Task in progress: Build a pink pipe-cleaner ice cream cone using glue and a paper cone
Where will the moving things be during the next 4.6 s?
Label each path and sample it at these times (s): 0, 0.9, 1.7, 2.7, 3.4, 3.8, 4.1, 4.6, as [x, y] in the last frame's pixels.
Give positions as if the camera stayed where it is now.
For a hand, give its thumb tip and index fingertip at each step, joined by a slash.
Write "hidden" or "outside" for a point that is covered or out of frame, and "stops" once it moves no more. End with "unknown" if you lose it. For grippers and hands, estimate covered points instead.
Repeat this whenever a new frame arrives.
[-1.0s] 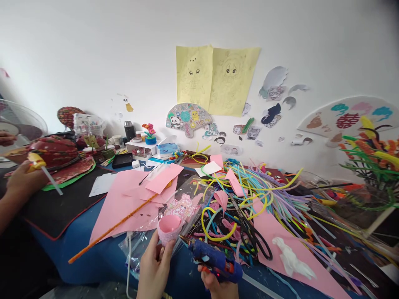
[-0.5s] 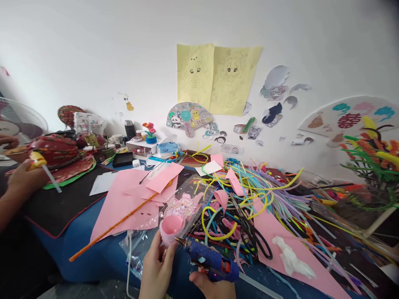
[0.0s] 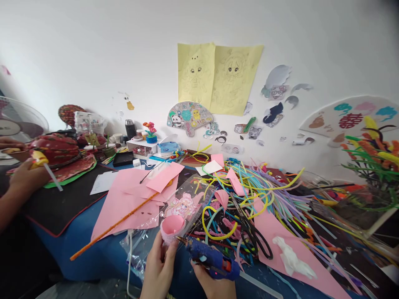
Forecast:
pink pipe-cleaner and paper cone: [172, 229] [171, 231] [171, 231] [171, 237] [169, 240] [169, 242] stops
left hand: [175, 238]/[173, 223] [173, 238]/[171, 222] [171, 240]/[171, 225] [169, 239]/[180, 251] [167, 237]/[176, 261] [169, 237]/[173, 262] [168, 237]/[175, 259] [164, 240]/[179, 255]
right hand: [196, 257]/[192, 260] [202, 253]/[197, 247] [201, 254]/[200, 244] unknown

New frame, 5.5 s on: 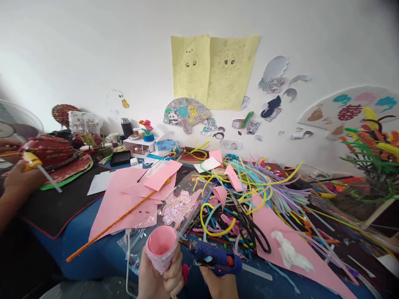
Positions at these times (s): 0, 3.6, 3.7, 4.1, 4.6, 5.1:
pink pipe-cleaner and paper cone: [162, 248] hidden hidden [175, 247] [170, 244] [168, 245]
blue hot glue gun: [214, 257] [223, 269] [226, 268] [232, 274] [223, 280] [220, 277]
right hand: [200, 252]/[197, 250] [199, 262]/[202, 269] [202, 263]/[203, 269] [208, 266]/[211, 263] [201, 268]/[205, 267] [205, 267]/[207, 250]

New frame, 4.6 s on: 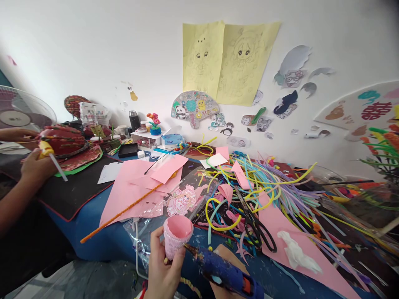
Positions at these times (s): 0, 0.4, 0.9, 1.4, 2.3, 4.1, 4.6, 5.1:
pink pipe-cleaner and paper cone: [177, 235] [175, 235] [170, 231] [110, 236] [138, 233] [234, 233] [235, 235] [237, 236]
blue hot glue gun: [228, 273] [226, 270] [224, 264] [197, 203] [176, 198] [192, 201] stops
twisted pink and yellow pipe cleaner: [188, 283] [189, 281] [191, 277] hidden hidden [275, 269] [261, 261] [255, 253]
left hand: [181, 238]/[170, 228] [178, 237]/[169, 227] [174, 234]/[168, 229] [110, 229]/[118, 257] [134, 228]/[146, 262] [240, 241]/[241, 235] [242, 245]/[240, 231] [238, 249]/[238, 225]
right hand: [206, 259]/[209, 259] [210, 259]/[213, 243] [205, 252]/[202, 256] [184, 223]/[186, 215] [173, 207]/[175, 203] [276, 262]/[272, 264] [276, 260]/[270, 260] [266, 256]/[262, 255]

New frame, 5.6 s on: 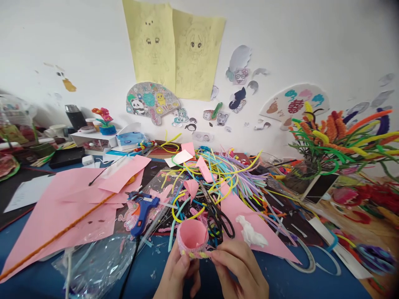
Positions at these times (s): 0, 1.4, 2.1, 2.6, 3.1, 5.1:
pink pipe-cleaner and paper cone: [193, 238] [187, 242] [188, 250] [188, 256] [188, 262] [186, 290]
twisted pink and yellow pipe cleaner: [208, 255] [206, 254] [207, 271] [212, 283] [210, 278] [213, 280]
left hand: [187, 250]/[195, 226] [178, 251]/[194, 254] [175, 261]/[195, 266] unknown
right hand: [219, 257]/[212, 257] [212, 254]/[212, 256] [225, 270]/[213, 269] [224, 285]/[221, 278] [220, 276]/[218, 274] [212, 291]/[217, 270]

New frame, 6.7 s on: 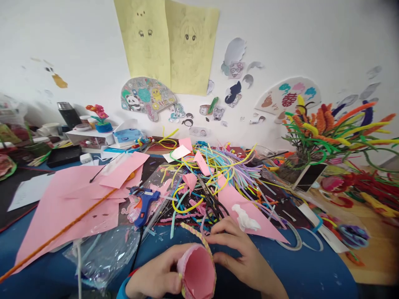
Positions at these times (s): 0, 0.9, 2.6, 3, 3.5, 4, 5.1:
pink pipe-cleaner and paper cone: [197, 272] [199, 278] [203, 283] [204, 284] [203, 284] [205, 287] [206, 290]
twisted pink and yellow pipe cleaner: [209, 251] [210, 257] [212, 264] [212, 264] [212, 263] [214, 267] [215, 271]
left hand: [184, 290]/[211, 274] [183, 290]/[204, 279] unknown
right hand: [211, 261]/[201, 244] [212, 274]/[198, 244] outside/[198, 259] outside/[196, 261] outside/[193, 268] outside/[196, 271] outside/[200, 276]

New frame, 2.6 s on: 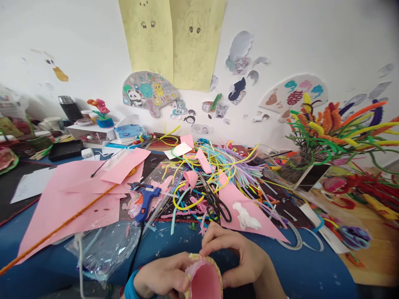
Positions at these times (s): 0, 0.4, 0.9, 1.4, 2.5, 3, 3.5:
right hand: outside/[199, 256] outside/[197, 258] outside/[194, 265] outside/[196, 267] outside/[200, 273] outside/[201, 271] outside/[202, 269]

